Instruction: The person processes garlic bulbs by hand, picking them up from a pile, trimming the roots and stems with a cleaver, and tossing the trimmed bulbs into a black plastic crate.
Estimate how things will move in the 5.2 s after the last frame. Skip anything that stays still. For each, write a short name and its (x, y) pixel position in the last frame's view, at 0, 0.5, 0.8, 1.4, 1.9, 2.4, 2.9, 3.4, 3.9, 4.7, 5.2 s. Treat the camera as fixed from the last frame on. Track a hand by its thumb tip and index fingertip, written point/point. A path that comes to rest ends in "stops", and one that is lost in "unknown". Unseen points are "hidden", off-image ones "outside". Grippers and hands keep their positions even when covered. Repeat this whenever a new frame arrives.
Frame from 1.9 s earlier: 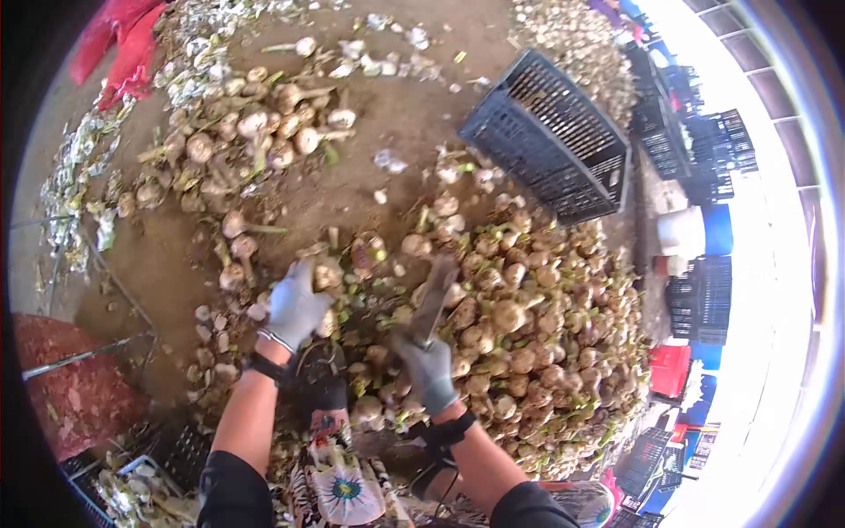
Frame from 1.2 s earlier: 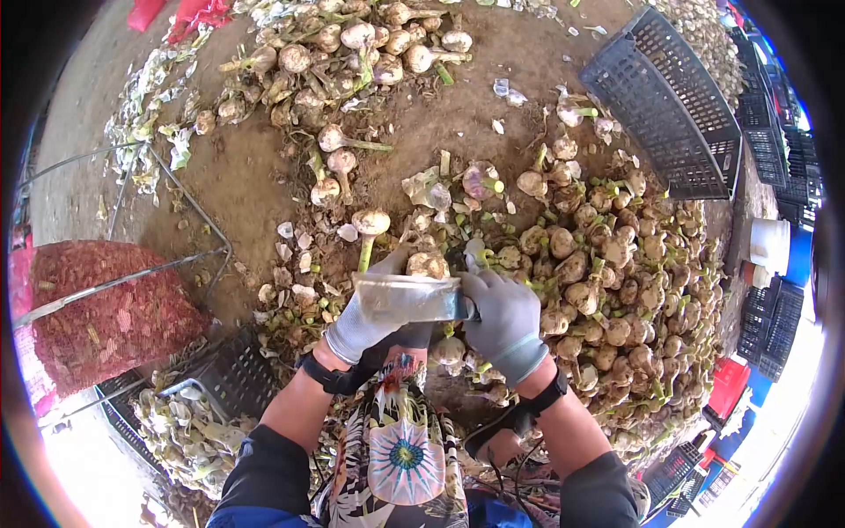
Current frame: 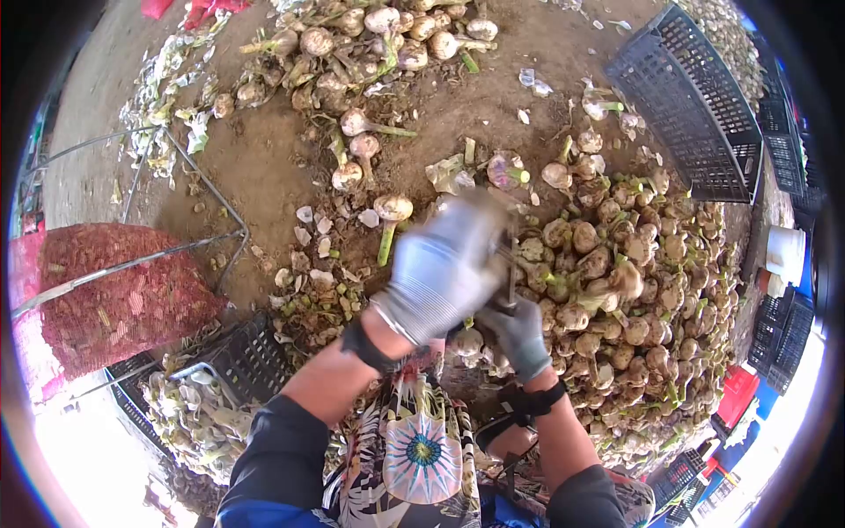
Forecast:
steel cleaver: (510, 271) (529, 209) (410, 295) (422, 310) (541, 233) (520, 239) (577, 230) (425, 288) (491, 244) (549, 244) (434, 268)
garlic bulb with long green stem: (392, 207) (441, 254) (429, 258) (435, 274) (451, 292) (582, 362) (609, 354) stops
pinkish garlic bulb: (364, 147) (364, 147) (364, 147) (364, 147) (364, 147) (364, 147) (463, 230) (449, 253) (451, 287) hidden hidden
garlic bulb: (347, 176) (347, 176) (347, 176) (347, 176) (347, 176) (347, 176) (347, 176) (347, 176) (347, 176) (446, 245) (442, 249)
left hand: (488, 264)/(494, 217) (446, 283)/(444, 232) (422, 299)/(406, 240) (441, 303)/(443, 264) (419, 263)/(411, 231) (550, 315)/(571, 263) (462, 251)/(462, 218) (446, 281)/(439, 239) (456, 315)/(459, 282) (446, 266)/(433, 228) (449, 285)/(438, 240)
right hand: (482, 309)/(480, 301) (471, 258)/(466, 241) (473, 309)/(467, 279) (479, 319)/(475, 295) (479, 284)/(467, 269) (555, 289)/(549, 268) (514, 266)/(514, 251) (490, 295)/(484, 269) (486, 293)/(491, 276) (499, 281)/(500, 270) (466, 296)/(471, 273)

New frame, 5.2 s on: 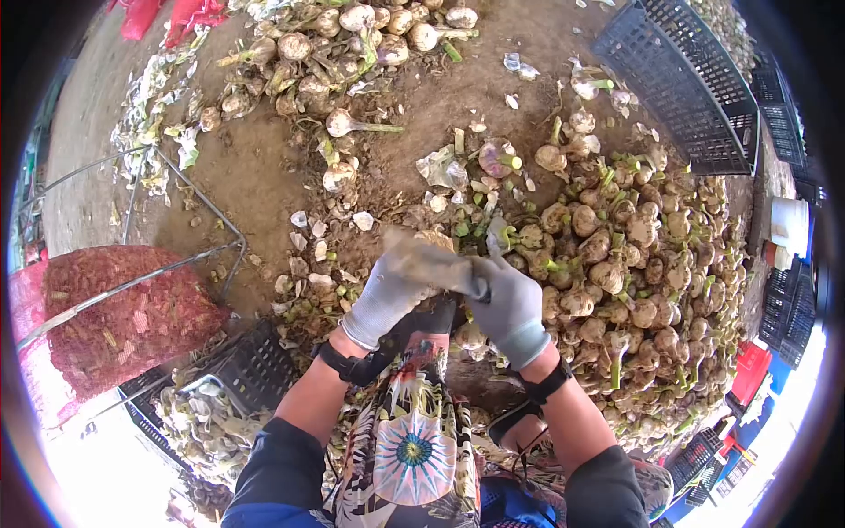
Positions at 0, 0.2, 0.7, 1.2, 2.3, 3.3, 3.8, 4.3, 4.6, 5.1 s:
steel cleaver: (429, 264) (416, 279) (502, 235) (456, 240) (394, 276) (496, 236) (537, 220) (486, 188) (408, 260) (487, 198)
garlic bulb: (433, 244) (434, 253) (433, 281) (552, 326) hidden hidden hidden hidden hidden hidden
garlic bulb with green stem: (339, 177) (339, 177) (339, 177) (339, 177) (412, 246) (458, 282) hidden hidden hidden hidden
garlic bulb with thin stem: (339, 123) (339, 123) (339, 123) (339, 123) (339, 123) (339, 123) (359, 142) (426, 228) (421, 232) (424, 251)
left hand: (445, 280)/(431, 235) (434, 288)/(419, 239) (456, 323)/(441, 272) (508, 311)/(549, 264) (405, 280)/(400, 240) (460, 323)/(494, 288) (369, 150)/(367, 131) (439, 261)/(432, 214) (428, 261)/(420, 221) (437, 278)/(432, 235)
right hand: (464, 290)/(467, 266) (471, 292)/(468, 273) (485, 281)/(491, 268) (475, 292)/(465, 276) (448, 287)/(446, 262) (460, 293)/(464, 278) (500, 261)/(503, 247) (453, 251)/(451, 234) (459, 273)/(461, 245) (462, 242)/(467, 231)

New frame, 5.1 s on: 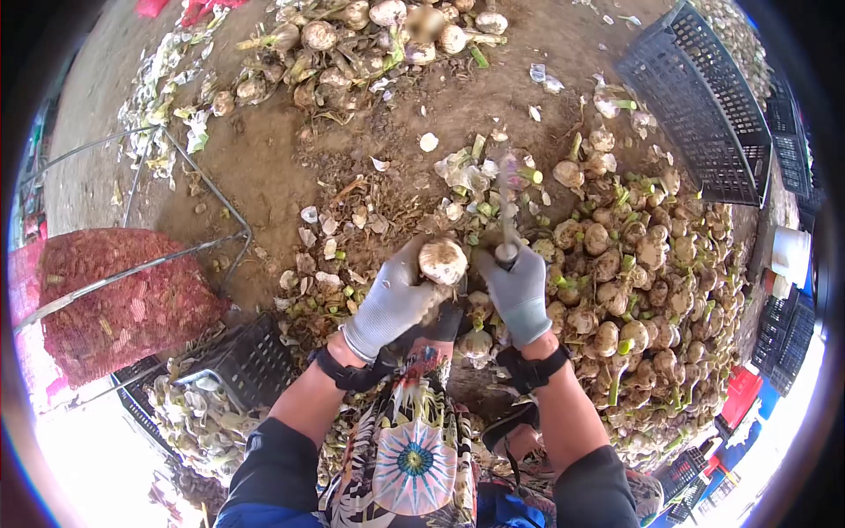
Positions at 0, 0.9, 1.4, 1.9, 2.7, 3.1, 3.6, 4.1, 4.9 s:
steel cleaver: (508, 211) (484, 241) (468, 257) (579, 231) (417, 263) (448, 230) (468, 237) (424, 242) (567, 186)
garlic bulb with thin stem: (442, 261) (434, 284) hidden hidden hidden hidden hidden hidden hidden
garlic bulb: hidden hidden hidden (277, 44) (425, 237) (430, 285) (433, 279) (426, 276) hidden
purplish garlic bulb: hidden hidden hidden hidden (472, 161) (472, 161) (472, 161) (472, 161) (494, 233)
left hand: (453, 290)/(451, 245) (453, 320)/(444, 266) (531, 363)/(575, 329) (289, 59)/(274, 53) (417, 276)/(418, 230) (426, 302)/(426, 245) (425, 304)/(440, 264) (434, 264)/(433, 251) (484, 251)/(489, 201)
right hand: (479, 254)/(485, 243) (496, 284)/(504, 268) (487, 307)/(483, 295) (542, 274)/(541, 267) (463, 272)/(464, 248) (500, 274)/(498, 262) (487, 289)/(492, 272) (447, 286)/(451, 262) (520, 227)/(512, 218)

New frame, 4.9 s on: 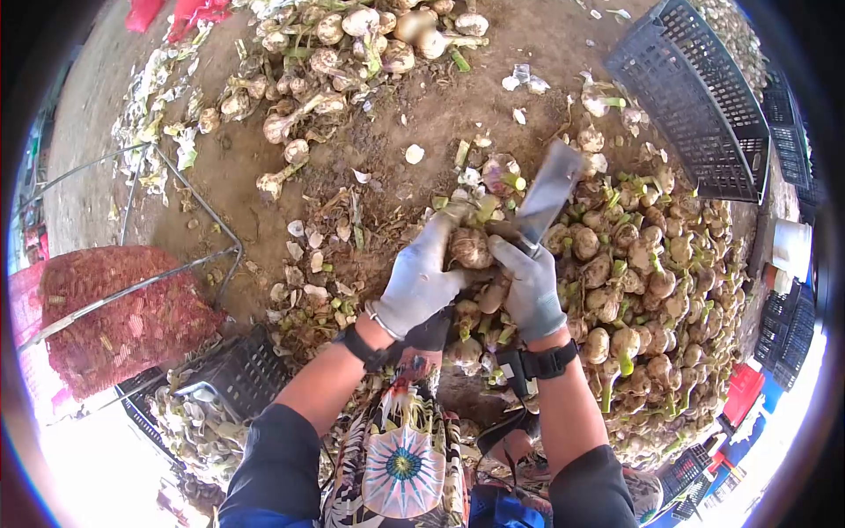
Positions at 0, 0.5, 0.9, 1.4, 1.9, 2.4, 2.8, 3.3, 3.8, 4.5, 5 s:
steel cleaver: (548, 194) (409, 294) (448, 239) (470, 262) (521, 229) (487, 199) (454, 220) (382, 323) (385, 325) (393, 264) (512, 232)
purplish garlic bulb: (470, 247) (431, 255) (420, 287) (417, 274) hidden hidden hidden hidden hidden hidden hidden
garlic bulb: (269, 185) (269, 185) (269, 185) (269, 185) (263, 185) (404, 261) (393, 260) (399, 275) (402, 283) (408, 291) hidden
left hand: (463, 263)/(465, 213) (439, 297)/(427, 242) (435, 328)/(429, 261) (428, 314)/(452, 292) (284, 201)/(288, 185) (421, 295)/(392, 239) (402, 286)/(397, 242) (408, 308)/(404, 257) (416, 321)/(414, 274) (398, 319)/(416, 296) (321, 165)/(325, 142)
right hand: (498, 239)/(491, 229) (481, 302)/(470, 272) (503, 286)/(499, 268) (471, 300)/(471, 278) (483, 278)/(485, 270) (424, 262)/(427, 241) (434, 278)/(435, 259) (449, 312)/(440, 291) (455, 311)/(451, 298) (443, 299)/(444, 271) (481, 292)/(484, 282)

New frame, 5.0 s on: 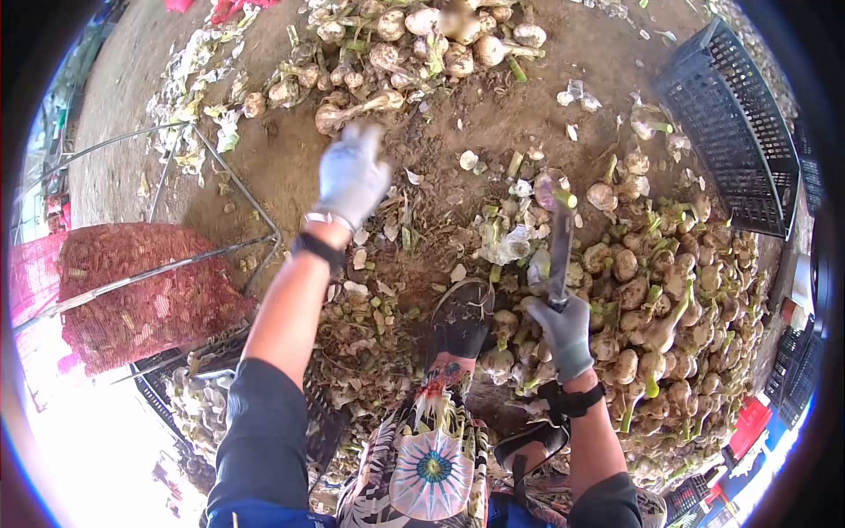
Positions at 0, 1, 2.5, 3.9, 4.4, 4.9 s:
steel cleaver: (560, 248) (440, 286) (565, 213) (430, 302) (445, 302) (512, 259)
small garlic bulb: (357, 137) (454, 263) hidden hidden hidden hidden
garlic bulb with dry stem: (329, 119) (329, 119) (397, 176) (452, 274) (454, 282) (436, 326)
left hand: (376, 163)/(382, 139) (456, 289)/(451, 255) (413, 193)/(402, 163) (461, 319)/(452, 257) (453, 331)/(440, 268) (420, 309)/(444, 294)
right hand: (525, 304)/(528, 295) (493, 304)/(491, 280) (509, 266)/(510, 253) (495, 318)/(491, 294) (485, 320)/(484, 302) (494, 304)/(496, 287)

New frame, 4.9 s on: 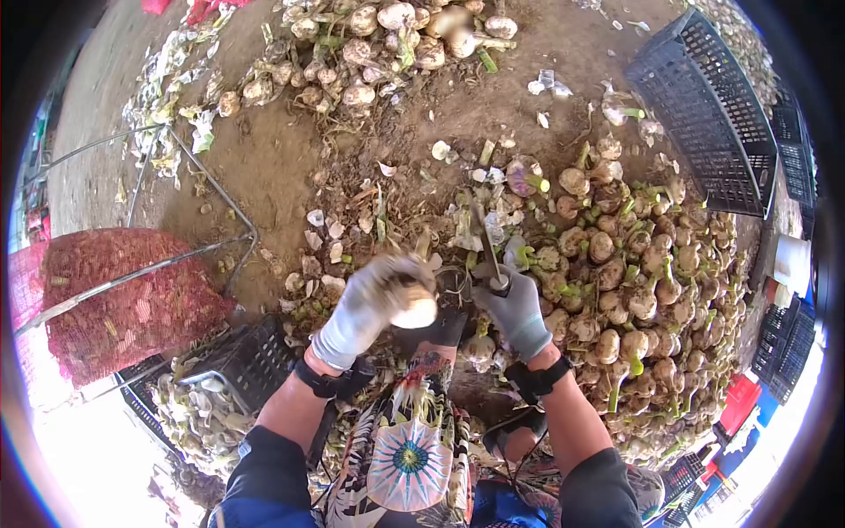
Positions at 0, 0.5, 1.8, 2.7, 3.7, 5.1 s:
steel cleaver: (487, 244) (474, 229) (725, 67) (711, 77) (713, 85) (720, 92)
garlic bulb with dry stem: (413, 304) (593, 322) hidden hidden hidden hidden
bunch of untrimmed garlic: (383, 45) (383, 45) (383, 45) (370, 51) (383, 88) (383, 88)
left hand: (397, 293)/(421, 279) (561, 287)/(568, 237) (435, 204)/(422, 157) (488, 83)/(462, 62) outside (251, 82)/(235, 81)
right hand: (472, 290)/(473, 272) (465, 296)/(462, 294) (711, 101)/(721, 104) (706, 99)/(709, 98) (706, 105)/(711, 104) (711, 119)/(715, 123)

